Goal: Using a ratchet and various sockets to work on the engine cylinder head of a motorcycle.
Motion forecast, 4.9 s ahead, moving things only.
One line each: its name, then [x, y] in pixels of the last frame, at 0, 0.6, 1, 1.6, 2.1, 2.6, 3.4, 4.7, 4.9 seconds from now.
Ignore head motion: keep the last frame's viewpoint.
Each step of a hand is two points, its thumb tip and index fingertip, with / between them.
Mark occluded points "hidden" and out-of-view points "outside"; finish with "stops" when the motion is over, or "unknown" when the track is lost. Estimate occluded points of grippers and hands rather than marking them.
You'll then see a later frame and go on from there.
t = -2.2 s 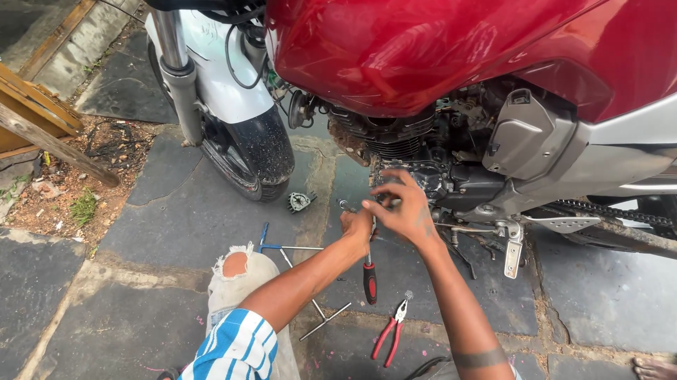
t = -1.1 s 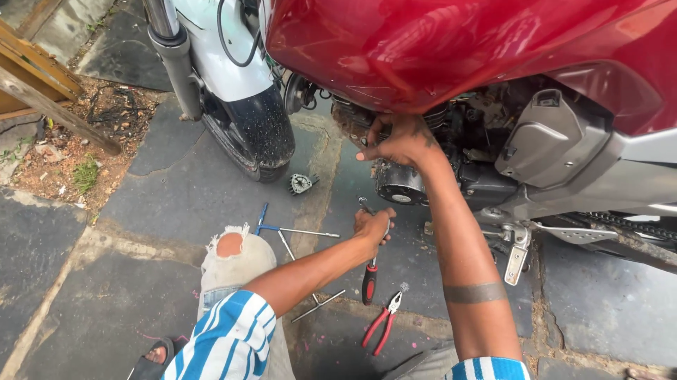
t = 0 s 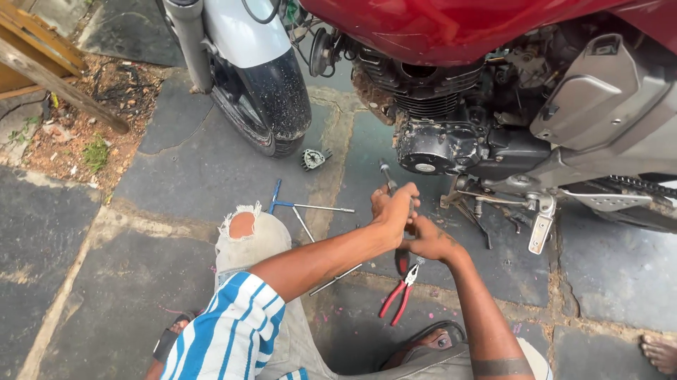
ratchet wrench with red-black handle and socket extension: [402, 234] [421, 172] [424, 147] [447, 147] [449, 162] [457, 150] [457, 147] [465, 136] [457, 141]
left hand: [415, 191]/[407, 196] [392, 122]/[408, 116] [390, 98]/[412, 92] [397, 93]/[421, 84] [397, 100]/[418, 92] [406, 105]/[407, 74] [406, 105]/[407, 75] [424, 153]/[437, 121] [419, 135]/[423, 131]
right hand: [398, 248]/[400, 225] [409, 173]/[431, 184] [421, 146]/[437, 154] [459, 162]/[472, 150] [465, 178]/[508, 155] [449, 158]/[467, 156] [419, 144]/[430, 138] [434, 131]/[439, 125] [461, 135]/[478, 128]

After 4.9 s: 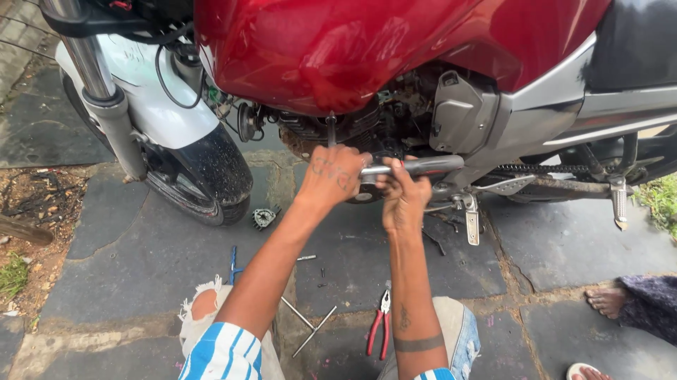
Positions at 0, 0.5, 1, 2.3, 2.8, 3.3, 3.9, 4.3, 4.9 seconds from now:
ratchet wrench with red-black handle and socket extension: [389, 169] [399, 167] [403, 169] [392, 169] [395, 168] [396, 171] [304, 156] [318, 199] [346, 272]
left hand: [358, 171]/[360, 167] [366, 176]/[363, 170] [367, 176]/[362, 173] [361, 181]/[350, 177] [362, 178]/[352, 177] [363, 176]/[352, 176] [348, 155]/[340, 149] [334, 175]/[357, 166] [376, 259]/[390, 278]
right hand: [391, 164]/[402, 155] [404, 158]/[418, 152] [461, 169]/[430, 158] [505, 119]/[486, 137] [515, 122]/[499, 133] [542, 174]/[530, 181] [450, 175]/[435, 187] [378, 175]/[378, 181] [389, 259]/[380, 262]

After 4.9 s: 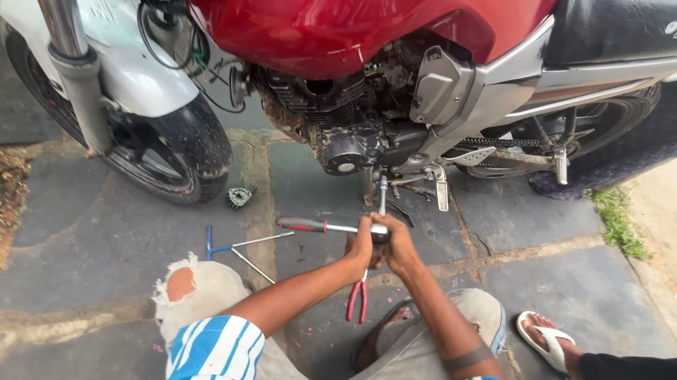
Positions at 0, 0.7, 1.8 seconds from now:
ratchet wrench with red-black handle and socket extension: [338, 228] [375, 269] [322, 300]
left hand: [366, 215]/[379, 232] [375, 257]/[368, 279] [331, 271]/[327, 288]
right hand: [379, 213]/[371, 217] [373, 241]/[371, 246] [379, 103]/[373, 103]

